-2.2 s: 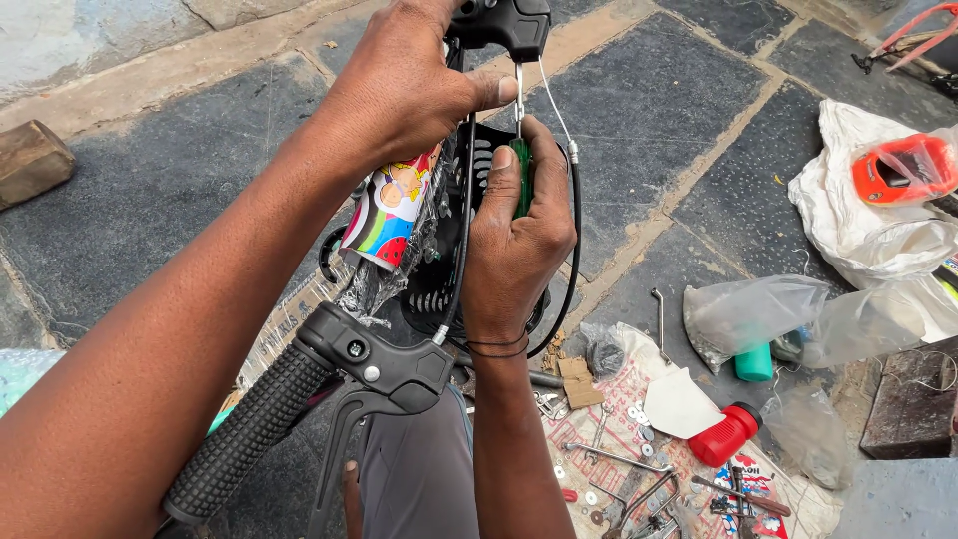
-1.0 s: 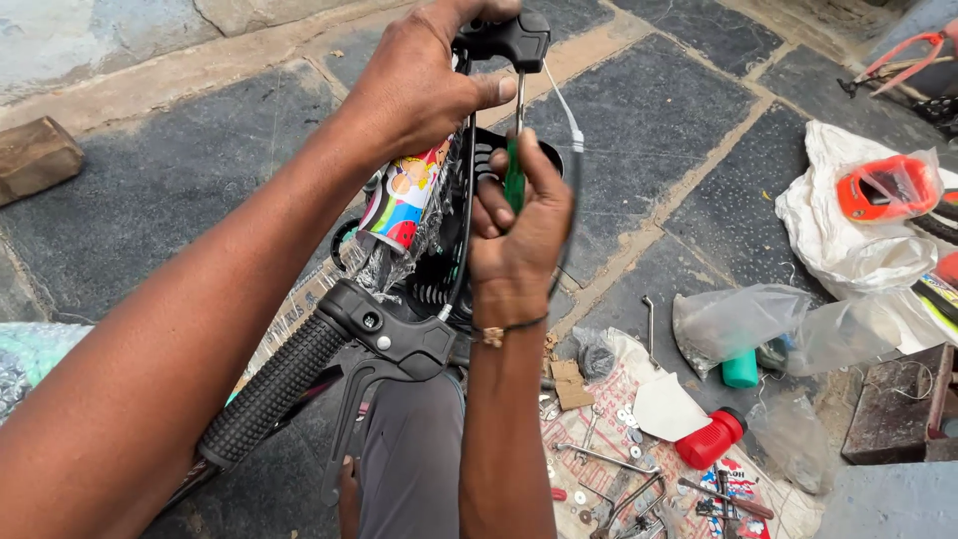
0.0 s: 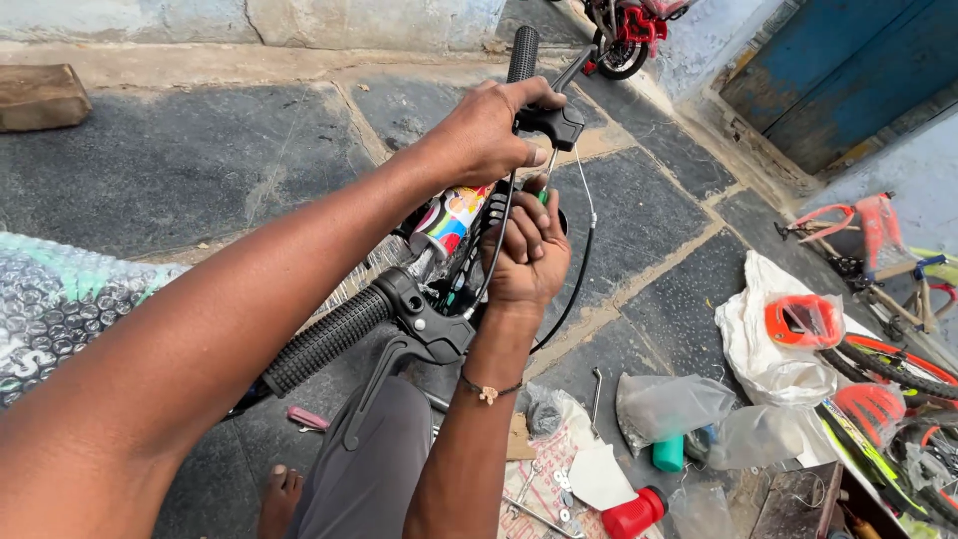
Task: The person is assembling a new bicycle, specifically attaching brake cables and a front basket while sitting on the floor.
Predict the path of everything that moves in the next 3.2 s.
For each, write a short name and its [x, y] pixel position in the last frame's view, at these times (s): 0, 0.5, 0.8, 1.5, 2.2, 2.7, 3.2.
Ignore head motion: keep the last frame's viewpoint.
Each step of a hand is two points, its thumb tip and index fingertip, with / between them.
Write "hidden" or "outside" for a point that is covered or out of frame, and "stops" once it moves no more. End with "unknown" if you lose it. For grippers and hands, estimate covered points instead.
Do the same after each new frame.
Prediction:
teal children's bicycle: [382, 269] [379, 260] [375, 264] [368, 265] [371, 262] [368, 260] [338, 297]
green-handled screwdriver: [545, 187] [545, 174] [544, 174] [537, 172] [554, 244] [570, 309] hidden
left hand: [540, 156]/[555, 99] [551, 164]/[548, 95] [550, 165]/[547, 98] [540, 160]/[548, 93] [512, 139]/[543, 88] [537, 136]/[532, 90] [511, 138]/[536, 92]
right hand: [557, 187]/[539, 181] [535, 185]/[544, 166] [534, 178]/[548, 156] [532, 178]/[547, 155] [521, 179]/[540, 148] [591, 263]/[575, 241] [621, 390]/[626, 378]

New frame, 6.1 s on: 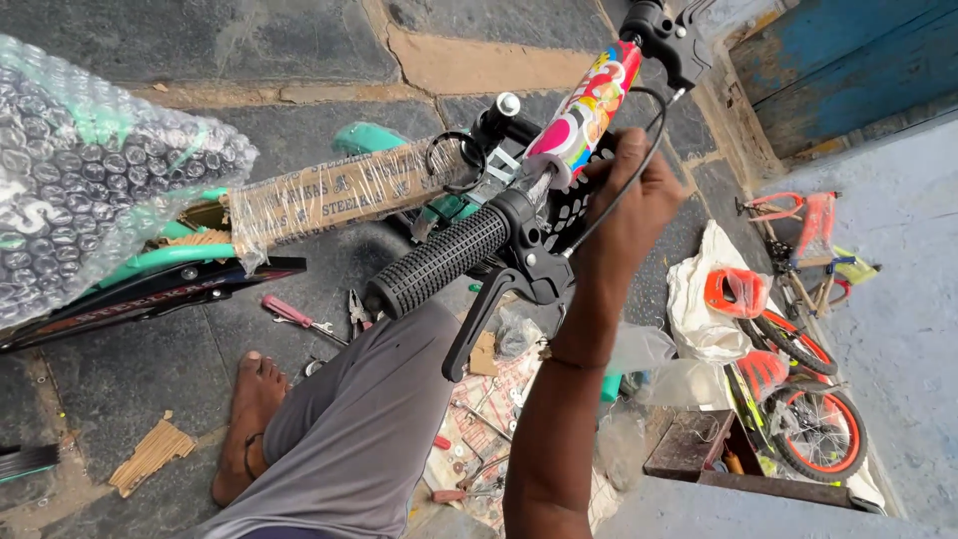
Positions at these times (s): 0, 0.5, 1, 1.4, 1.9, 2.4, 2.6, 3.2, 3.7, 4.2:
teal children's bicycle: [359, 192] [359, 192] [359, 192] [415, 243] [356, 156] [377, 220] [217, 212] [281, 198] [299, 214] [302, 231]
black brake cable: [651, 97] [627, 94] [618, 75] [625, 94] [627, 88] [639, 73] [597, 71] [503, 65] [428, 61] [428, 61]
black brake cable: [621, 192] [621, 192] [621, 192] [621, 192] [621, 192] [621, 192] [621, 192] [621, 192] [621, 192] [579, 26]
right hand: [637, 130]/[607, 145] [635, 109]/[613, 119] [641, 93]/[616, 92] [627, 96]/[604, 99] [639, 90]/[611, 95] [651, 78]/[627, 108] [520, 278]/[552, 237] [618, 256]/[602, 231] [627, 305]/[679, 306] [445, 199]/[435, 204]

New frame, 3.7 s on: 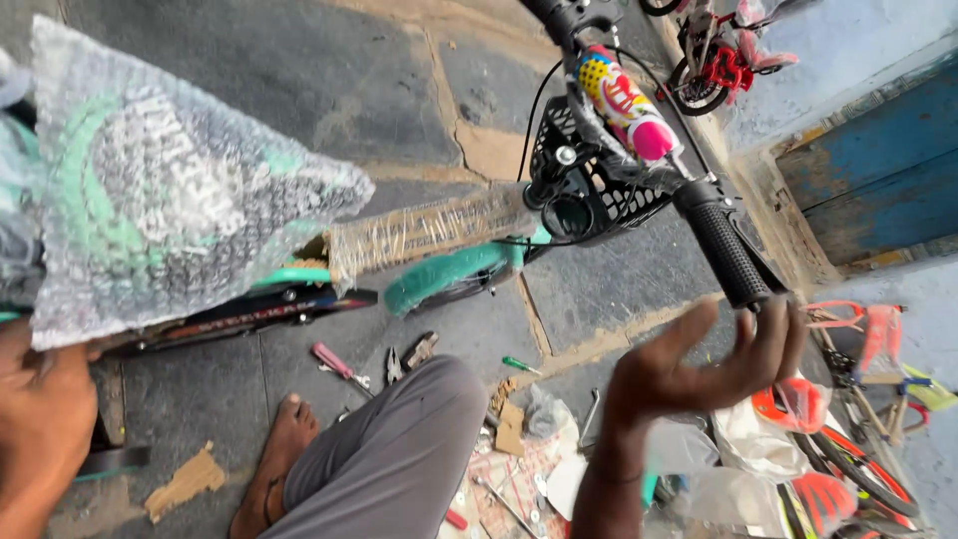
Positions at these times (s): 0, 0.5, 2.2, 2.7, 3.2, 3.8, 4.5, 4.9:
teal children's bicycle: [419, 232] [427, 243] [427, 243] [427, 243] [427, 243] [441, 234] [424, 217] [417, 237]
black brake cable: [659, 87] [662, 95] [517, 252] [534, 252] [519, 242] stops
left hand: [72, 332]/[92, 351] [45, 386]/[45, 367] [323, 502]/[321, 459] unknown
right hand: [720, 309]/[770, 308] [533, 231]/[522, 235] [557, 255]/[556, 248] [521, 249]/[509, 255] [672, 359]/[681, 342] [715, 267]/[730, 264] [695, 275]/[724, 263] [378, 337]/[380, 328]

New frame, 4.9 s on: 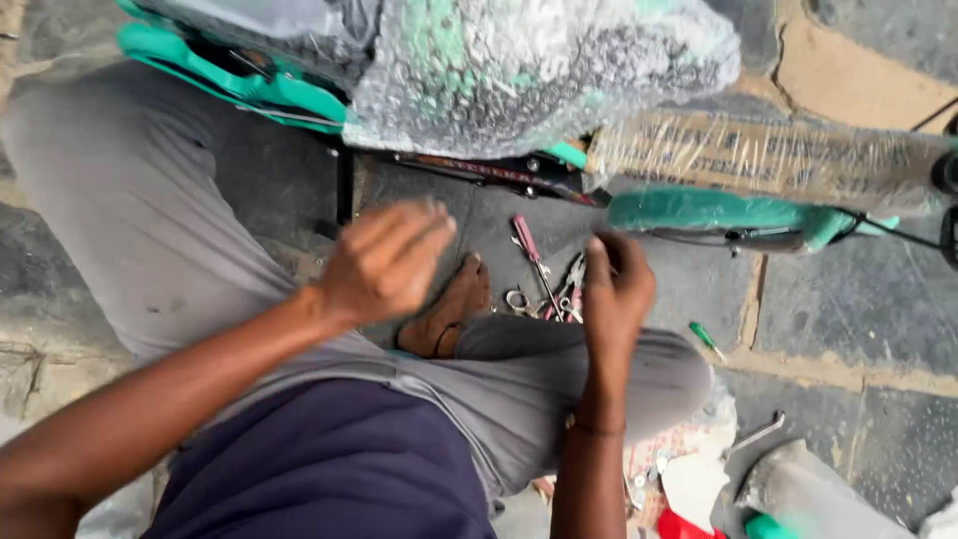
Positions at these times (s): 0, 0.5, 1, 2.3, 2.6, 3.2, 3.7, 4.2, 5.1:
teal children's bicycle: [718, 157] [718, 157] [718, 157] [718, 157] [718, 157] [721, 139] [704, 125] [712, 119] [712, 119]
black brake cable: [898, 234] [898, 234] [898, 234] [898, 234] [898, 234] [888, 229] [909, 277] [929, 324] [885, 280]
left hand: [444, 241]/[457, 220] [460, 144]/[459, 136] [471, 143]/[456, 152] [478, 156]/[464, 132] [466, 160]/[448, 142] [473, 148]/[468, 124] [465, 139]/[460, 120] [472, 150]/[464, 126] [475, 145]/[472, 148]
right hand: [604, 239]/[607, 230] [508, 254]/[518, 250] [482, 264]/[495, 260] outside outside outside outside outside [591, 290]/[594, 292]

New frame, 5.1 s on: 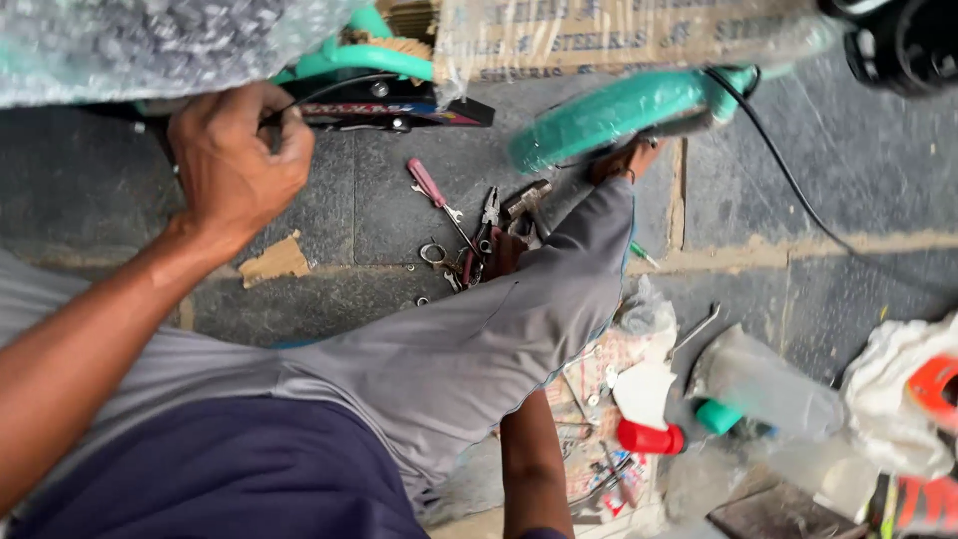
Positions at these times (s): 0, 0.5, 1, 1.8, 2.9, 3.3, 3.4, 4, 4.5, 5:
teal children's bicycle: [599, 37] [599, 37] [599, 37] [599, 37] [599, 37] [599, 37] [599, 37] [599, 37] [599, 37] [567, 61]
pink-handled pliers: [485, 232] [489, 240] [442, 223] [254, 154] [266, 149] [287, 153] [308, 141] [511, 444] hidden hidden
black brake cable: [793, 187] [791, 75] [814, 103] [842, 105] [821, 80] [821, 80] [821, 80] [821, 80] [732, 205] [741, 190]
left hand: [279, 112]/[277, 117] [287, 131]/[275, 136] [297, 144]/[285, 127] [267, 136]/[254, 132] [360, 214]/[343, 198] [360, 211]/[346, 213] [370, 216]/[352, 215] [644, 219]/[643, 183] outside outside
right hand: [514, 245]/[519, 246] [497, 252]/[514, 250] [656, 448]/[656, 440] [353, 206]/[350, 182] [330, 191]/[344, 214] [343, 191]/[351, 216] [357, 201]/[361, 217] outside outside outside

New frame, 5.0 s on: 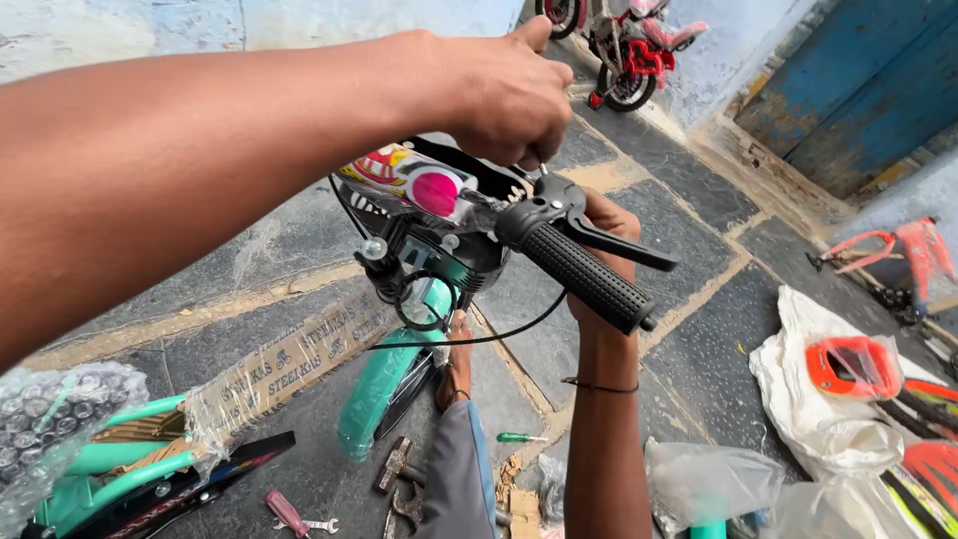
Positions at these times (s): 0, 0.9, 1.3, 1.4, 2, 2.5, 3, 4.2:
teal children's bicycle: [292, 359] [303, 362] [301, 365] [302, 370] [346, 375] [361, 365] [373, 365] [392, 372]
black brake cable: [509, 332] [502, 319] [498, 317] [493, 313] [498, 160] stops
left hand: [522, 156]/[522, 157] [482, 147]/[491, 146] [457, 142]/[461, 140] [452, 143]/[456, 140] [341, 123]/[349, 128] [335, 117]/[344, 139] [332, 129]/[360, 137] [328, 139]/[355, 139]
right hand: [565, 209]/[554, 195] [528, 179]/[516, 175] [508, 166]/[493, 165] [493, 162]/[477, 163] [425, 174]/[415, 185] [372, 136]/[367, 159] [367, 146]/[366, 165] [370, 143]/[367, 153]

